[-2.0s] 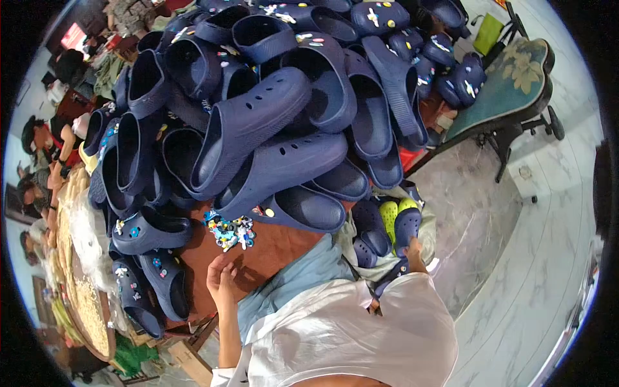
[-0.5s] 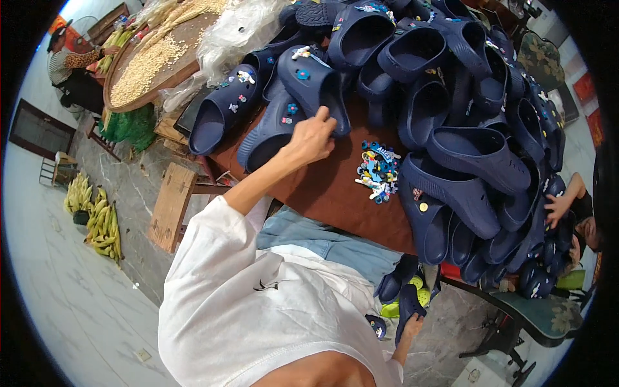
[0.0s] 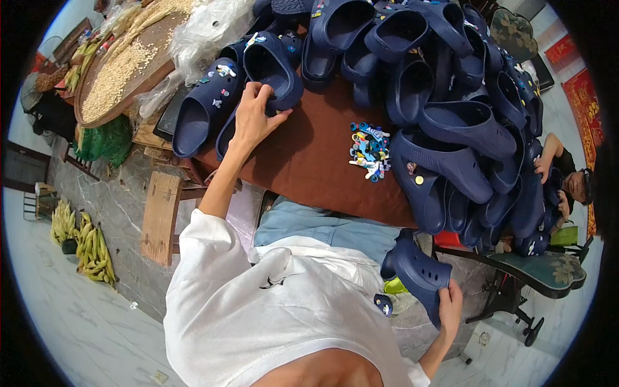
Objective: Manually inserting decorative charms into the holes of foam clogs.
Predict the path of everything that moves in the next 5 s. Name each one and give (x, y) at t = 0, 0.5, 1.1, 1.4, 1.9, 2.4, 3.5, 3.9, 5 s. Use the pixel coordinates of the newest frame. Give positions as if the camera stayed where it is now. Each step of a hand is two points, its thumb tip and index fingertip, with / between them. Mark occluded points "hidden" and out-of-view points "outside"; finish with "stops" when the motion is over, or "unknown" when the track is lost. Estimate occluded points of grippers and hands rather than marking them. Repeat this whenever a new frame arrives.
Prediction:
navy foam clog: (423, 276) (341, 175) (313, 134) stops
navy clog with Alice charms: (272, 70) (251, 72) (236, 69) stops
navy clog with assorted charms: (384, 305) (384, 305) (384, 305) (384, 305) (384, 305) (383, 301) (413, 294) (428, 263) (291, 114)
left hand: (285, 111)/(272, 91) (236, 116)/(244, 97) (216, 126)/(224, 95) (280, 154)/(289, 138) (311, 189)/(324, 174) (307, 187)/(321, 172) (303, 184)/(320, 170) (319, 174)/(325, 148) (255, 143)/(257, 126)
right hand: (442, 288)/(441, 280) (347, 183)/(348, 170) (306, 155)/(306, 142) (379, 226)/(375, 224) (393, 317)/(390, 318) (356, 305)/(362, 307) (407, 311)/(405, 308) (434, 292)/(430, 289) (394, 250)/(391, 247)

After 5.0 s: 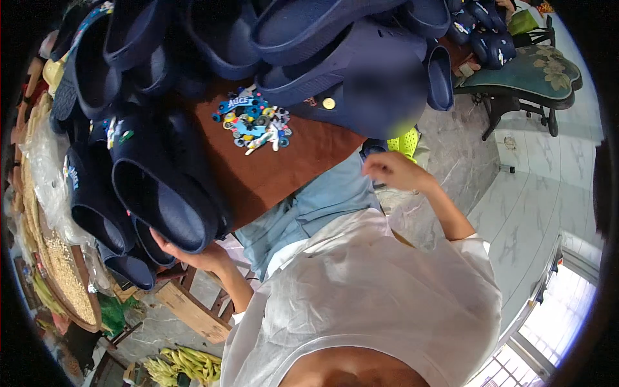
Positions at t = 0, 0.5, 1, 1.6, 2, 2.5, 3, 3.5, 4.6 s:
navy foam clog: (201, 169) (201, 169) (201, 169) (201, 169) (201, 169) (201, 169) (201, 169) (201, 169) (129, 204)
navy clog with assorted charms: (160, 179) (146, 192) (158, 182) (156, 190) (123, 206) (58, 151) (73, 125) (90, 159) (90, 159)
navy foam clog: hidden hidden hidden (391, 173) (238, 148) (208, 162) (214, 158) (214, 158) (216, 175)
left hand: (165, 249)/(153, 224) (178, 265)/(165, 249) (178, 250)/(164, 233) (191, 232)/(165, 213) (164, 250)/(135, 233) (72, 182)/(59, 185) (94, 141)/(71, 150) (184, 194)/(153, 180) (127, 234)/(106, 221)
right hand: (368, 174)/(362, 172) (361, 139)/(362, 138) (367, 131)/(362, 133) (421, 154)/(404, 154) (290, 125)/(265, 128) (262, 156)/(248, 155) (288, 176)/(279, 175) (298, 172)/(292, 166) (251, 149)/(231, 132)

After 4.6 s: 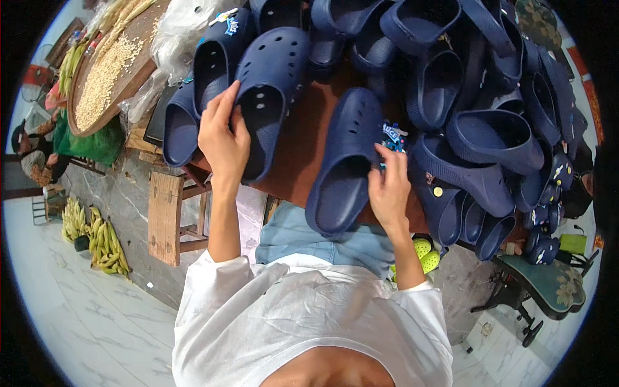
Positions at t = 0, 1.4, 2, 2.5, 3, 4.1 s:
navy foam clog: (267, 99) (297, 126) stops
navy foam clog: (345, 160) (321, 148) (322, 151) (327, 171) stops
left hand: (232, 112)/(234, 83) (331, 192)/(333, 168) (316, 134)/(327, 133) (328, 174)/(330, 164) (324, 161)/(338, 147) (319, 162)/(337, 150)
right hand: (375, 169)/(377, 146) (385, 138)/(386, 122) (390, 135)/(391, 116) (382, 138)/(380, 129) (363, 138)/(369, 131) (361, 141)/(366, 135)

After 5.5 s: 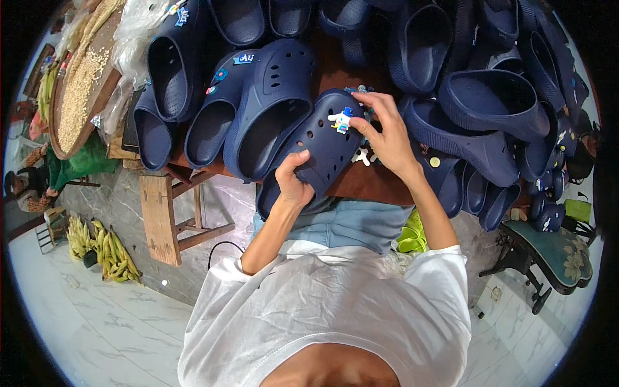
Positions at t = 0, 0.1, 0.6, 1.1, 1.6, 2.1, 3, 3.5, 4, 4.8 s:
left hand: (302, 151)/(319, 133) (302, 152)/(318, 133) (302, 151)/(318, 136) (290, 152)/(305, 138) (298, 154)/(308, 140) (306, 153)/(314, 141) (344, 174)/(336, 156) (340, 168)/(335, 163) (341, 163)/(334, 152) (287, 144)/(306, 134)
right hand: (348, 126)/(357, 96) (346, 134)/(354, 101) (345, 124)/(355, 103) (381, 160)/(384, 146) (355, 144)/(359, 122) (371, 135)/(377, 122) (354, 158)/(350, 156) (346, 163)/(347, 156) (345, 156)/(347, 149) (381, 133)/(380, 115)

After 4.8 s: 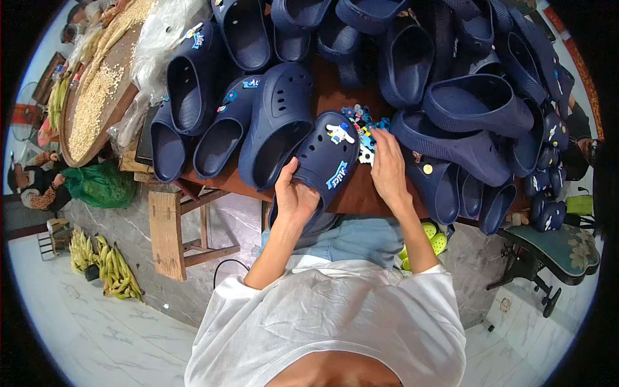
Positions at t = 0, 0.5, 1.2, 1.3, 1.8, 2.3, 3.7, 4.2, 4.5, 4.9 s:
white puppy charm with blue hat: (339, 134) (341, 133) (353, 132) (354, 132) (355, 133) (351, 140) (344, 150) (347, 144) (348, 141) hidden
blue Alice lettering charm: (337, 175) (339, 176) (343, 186) (343, 186) (345, 188) hidden (335, 192) (336, 186) stops
blue flower charm: hidden hidden (321, 157) (321, 158) (316, 162) (311, 164) hidden (306, 165) stops
small pink charm: hidden hidden hidden hidden hidden hidden (387, 165) (390, 165) (346, 158) (329, 148)
left hand: (291, 158)/(308, 150) (291, 159)/(311, 150) (303, 164)/(318, 157) (304, 165)/(319, 158) (305, 165)/(319, 160) (301, 169)/(312, 164) (298, 165)/(306, 164) (295, 159)/(311, 156) (299, 159)/(314, 154) (306, 166)/(320, 159)
right hand: (377, 147)/(375, 129) (353, 114)/(353, 104) (327, 156)/(326, 148) (326, 159)/(324, 149) (320, 162)/(323, 154) (327, 180)/(317, 158) (389, 173)/(392, 160) (391, 168)/(391, 160) (349, 161)/(349, 154) (332, 151)/(334, 144)

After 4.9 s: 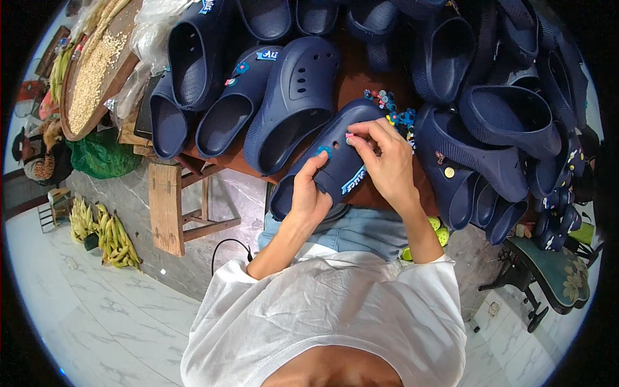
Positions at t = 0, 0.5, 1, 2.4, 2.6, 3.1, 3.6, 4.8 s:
navy foam clog: (291, 104) (291, 104) (291, 104) (299, 103) (311, 113) (310, 121) (308, 120) (314, 133)
navy foam clog: (329, 161) (327, 165) (323, 164) (243, 32) (245, 38) (249, 49) (247, 48) (247, 56)
blue Alice lettering charm: (354, 180) (361, 180) (362, 175) (267, 13) (276, 15) (280, 27) (280, 27) (285, 27)
blue flower charm: (324, 152) (336, 159) (337, 148) (211, 15) (222, 13) (233, 13) stops
small pink charm: (349, 136) (357, 134) (356, 127) outside outside outside stops
white and yellow character charm: (396, 155) (396, 155) (396, 155) (396, 155) (396, 155) (396, 155) (396, 155) (371, 100)
left hand: (321, 153)/(336, 145) (336, 162)/(341, 150) (346, 169)/(344, 146) (236, 27)/(235, 11) (259, 26)/(253, 14) (262, 26)/(261, 23) (268, 43)/(253, 29) (321, 125)/(329, 111)
right hand: (352, 140)/(356, 132) (361, 137)/(367, 125) (362, 130)/(364, 123) (334, 106)/(344, 79) (346, 117)/(357, 89) (319, 135)/(340, 103) (395, 150)/(396, 137) (371, 109)/(376, 100)

